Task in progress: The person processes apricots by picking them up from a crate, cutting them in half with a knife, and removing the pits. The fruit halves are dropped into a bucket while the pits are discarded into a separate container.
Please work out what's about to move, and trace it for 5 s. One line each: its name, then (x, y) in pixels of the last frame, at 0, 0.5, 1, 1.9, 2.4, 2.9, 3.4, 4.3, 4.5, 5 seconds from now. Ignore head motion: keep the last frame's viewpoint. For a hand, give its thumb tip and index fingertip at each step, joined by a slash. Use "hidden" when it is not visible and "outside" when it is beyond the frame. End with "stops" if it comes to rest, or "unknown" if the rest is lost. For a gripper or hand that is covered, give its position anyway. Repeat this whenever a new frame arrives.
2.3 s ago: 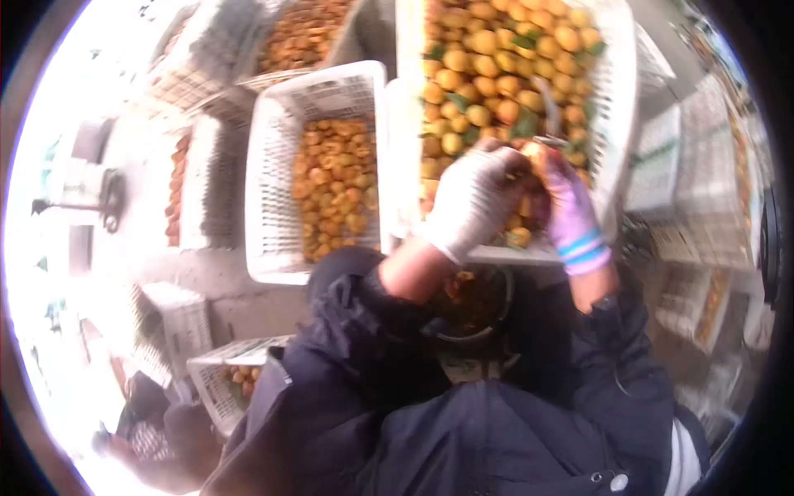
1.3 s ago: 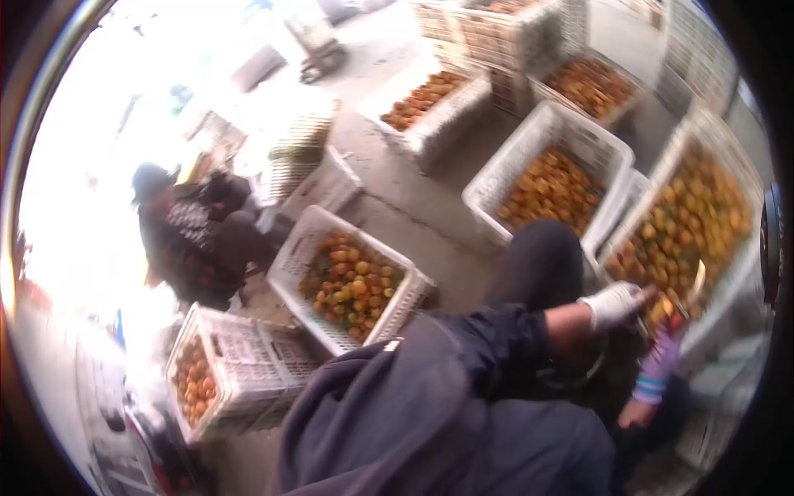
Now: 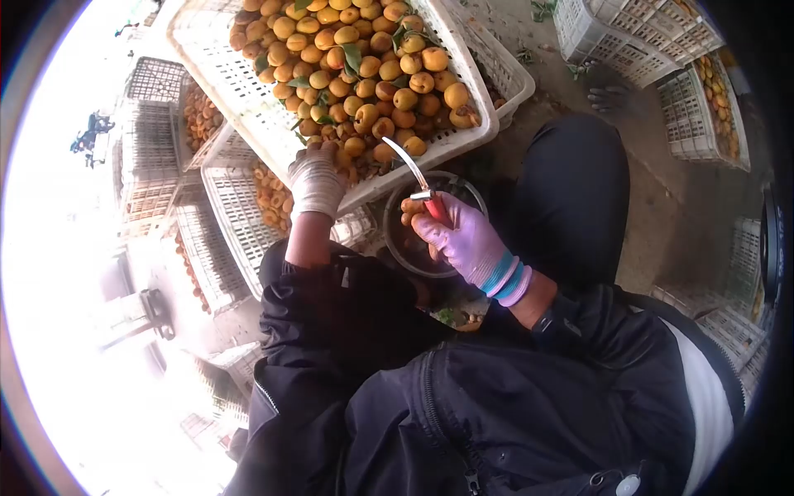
curved knife with red handle: (422, 190) (421, 203) (409, 257) (403, 267) (400, 264) (394, 262) (391, 259) (400, 266) (412, 263) (395, 226)
yellow apricot: (318, 148) (391, 232) (363, 250) (375, 255) (372, 257) (363, 247) (360, 243) (346, 241) (344, 234) (393, 240)
left hand: (342, 169)/(334, 136) (402, 242)/(379, 207) (366, 255)/(356, 217) (376, 262)/(368, 227) (377, 262)/(372, 223) (331, 248)/(365, 209) (332, 250)/(346, 212) (320, 243)/(364, 218) (316, 238)/(343, 211) (375, 242)/(392, 209)
right hand: (418, 213)/(410, 206) (415, 221)/(411, 219) (410, 271)/(416, 262) (403, 275)/(420, 265) (401, 270)/(419, 262) (392, 270)/(411, 261) (388, 268)/(407, 259) (412, 280)/(424, 264) (423, 278)/(440, 262) (389, 243)/(401, 232)

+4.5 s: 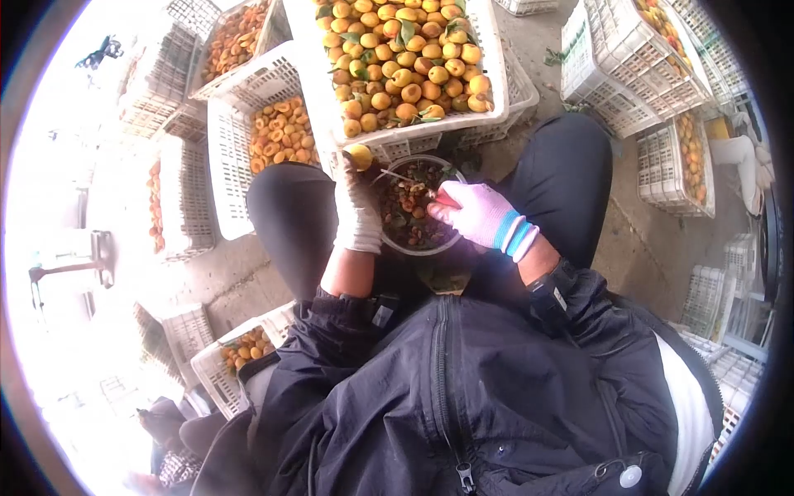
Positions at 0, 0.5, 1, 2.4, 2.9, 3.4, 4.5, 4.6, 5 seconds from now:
curved knife with red handle: (424, 190) (426, 142) (408, 174) (435, 141) (426, 148) (313, 53) (476, 147) (469, 165) (454, 149)
yellow apricot: (359, 157) (419, 157) (408, 173) (413, 174) (408, 177) (367, 172) (420, 205) stops
left hand: (336, 148)/(361, 141) (406, 148)/(418, 138) (396, 155)/(417, 156) (423, 178)/(411, 158) (419, 179)/(408, 164) (345, 153)/(373, 149) (400, 160)/(426, 170) (414, 161)/(433, 171) (413, 170)/(424, 170)
right hand: (434, 202)/(448, 197) (418, 152)/(427, 151) (409, 174)/(421, 165) (430, 146)/(421, 148) (424, 150)/(421, 158) (307, 59)/(313, 67) (426, 138)/(437, 166) (421, 153)/(434, 175) (406, 142)/(419, 169)

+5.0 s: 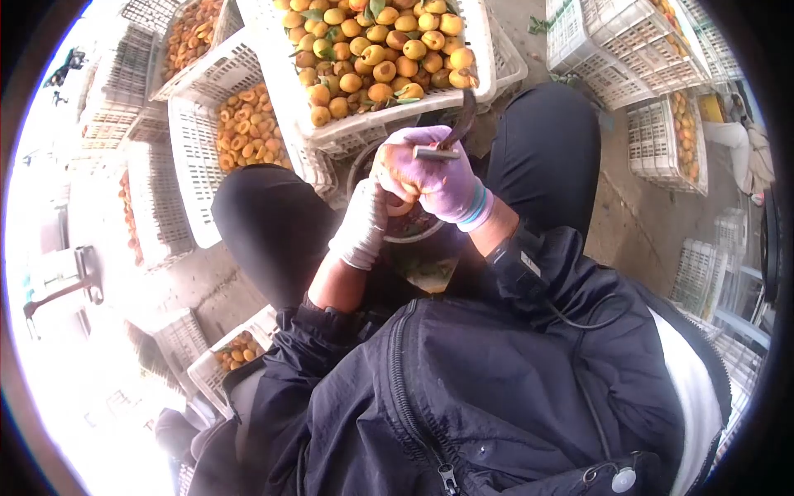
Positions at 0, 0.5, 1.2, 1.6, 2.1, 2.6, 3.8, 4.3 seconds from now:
curved knife with red handle: (439, 150) (454, 102) (413, 141) (404, 144) (407, 146) (415, 125) (387, 160) (389, 161)
yellow apricot: (398, 206) (399, 210) (379, 162) (387, 169) (250, 88) hidden hidden hidden
yellow-orange apricot: hidden hidden hidden hidden hidden (312, 72) (362, 139) (362, 138)
left hand: (391, 165)/(403, 161) (390, 155)/(425, 159) (382, 152)/(381, 140) (370, 142)/(381, 140) (263, 90)/(252, 55) (328, 89)/(328, 69) (373, 137)/(361, 115) (343, 128)/(353, 113)
right hand: (380, 146)/(398, 175) (437, 83)/(456, 123) (387, 155)/(394, 152) (396, 169)/(400, 152) (416, 157)/(419, 152) (407, 136)/(415, 132) (392, 164)/(403, 158) (393, 168)/(406, 163)

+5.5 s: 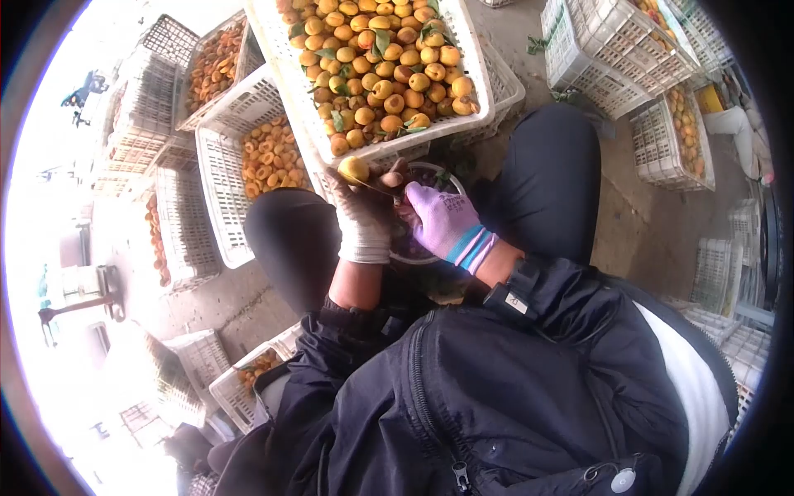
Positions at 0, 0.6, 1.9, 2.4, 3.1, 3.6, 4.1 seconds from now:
curved knife with red handle: (395, 193) (417, 157) (441, 138) (443, 136) (427, 152) (412, 169) (410, 190)
yellow-orange apricot: (354, 170) (409, 172) (408, 173) (424, 168) (401, 180) (402, 187) (392, 190)
left hand: (323, 161)/(372, 142) (396, 168)/(420, 179) (368, 161)/(403, 157) (396, 160)/(417, 186) (366, 158)/(408, 154) (373, 159)/(410, 157) (368, 158)/(400, 159)
right hand: (408, 203)/(413, 192) (408, 172)/(414, 164) (445, 142)/(424, 146) (447, 143)/(426, 145) (424, 165)/(409, 160) (415, 178)/(423, 160) (404, 198)/(410, 193)

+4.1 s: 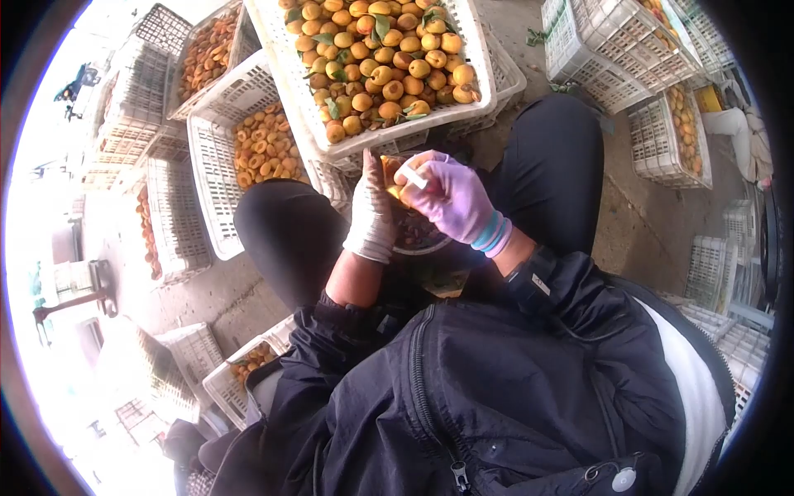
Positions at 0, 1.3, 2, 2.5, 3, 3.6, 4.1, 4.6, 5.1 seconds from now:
curved knife with red handle: (413, 177) (444, 144) (444, 142) (425, 147) (406, 173) (405, 177) (408, 179) (404, 175) (396, 183)
yellow-orange apricot: (392, 177) (268, 119) hidden hidden hidden hidden hidden hidden hidden
orange apricot: hidden hidden (379, 110) (374, 141) (375, 153) (382, 159) (381, 156) (376, 160) (362, 161)
left hand: (368, 144)/(400, 146) (288, 101)/(267, 76) (389, 110)/(386, 95) (391, 138)/(375, 121) (385, 153)/(372, 125) (394, 163)/(377, 135) (396, 156)/(381, 130) (393, 158)/(382, 136) (335, 149)/(381, 137)
right hand: (406, 185)/(412, 181) (442, 158)/(442, 149) (439, 156)/(433, 153) (425, 154)/(422, 159) (407, 178)/(412, 168) (405, 182)/(414, 180) (411, 184)/(422, 179) (409, 185)/(421, 182) (409, 192)/(415, 182)

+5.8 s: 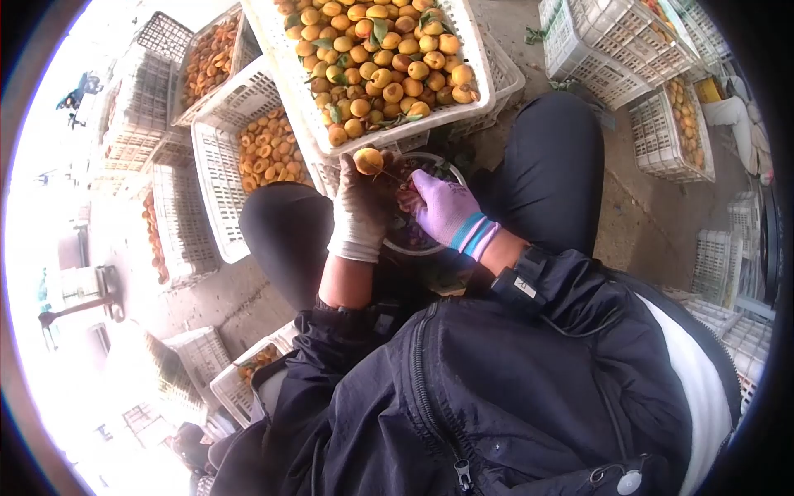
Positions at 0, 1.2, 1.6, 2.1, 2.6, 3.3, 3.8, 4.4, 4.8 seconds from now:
curved knife with red handle: (401, 182) (415, 152) (441, 131) (435, 131) (365, 58) (442, 128) (457, 102) (485, 112) (489, 110)
orange apricot: (367, 161) (410, 166) (406, 161) (374, 170) (362, 171) (395, 171) (396, 176) (364, 127) (354, 119)
left hand: (339, 148)/(378, 142) (405, 146)/(425, 144) (369, 142)/(404, 139) (343, 152)/(390, 148) (330, 156)/(367, 147) (361, 149)/(404, 146) (371, 145)/(399, 153) (382, 125)/(362, 119) (368, 122)/(357, 111)
right hand: (415, 190)/(418, 181) (413, 159)/(426, 154) (437, 133)/(425, 139) (423, 135)/(426, 145) (352, 68)/(343, 64) (407, 120)/(407, 127) (444, 81)/(448, 118) (459, 102)/(460, 131) (465, 99)/(464, 121)

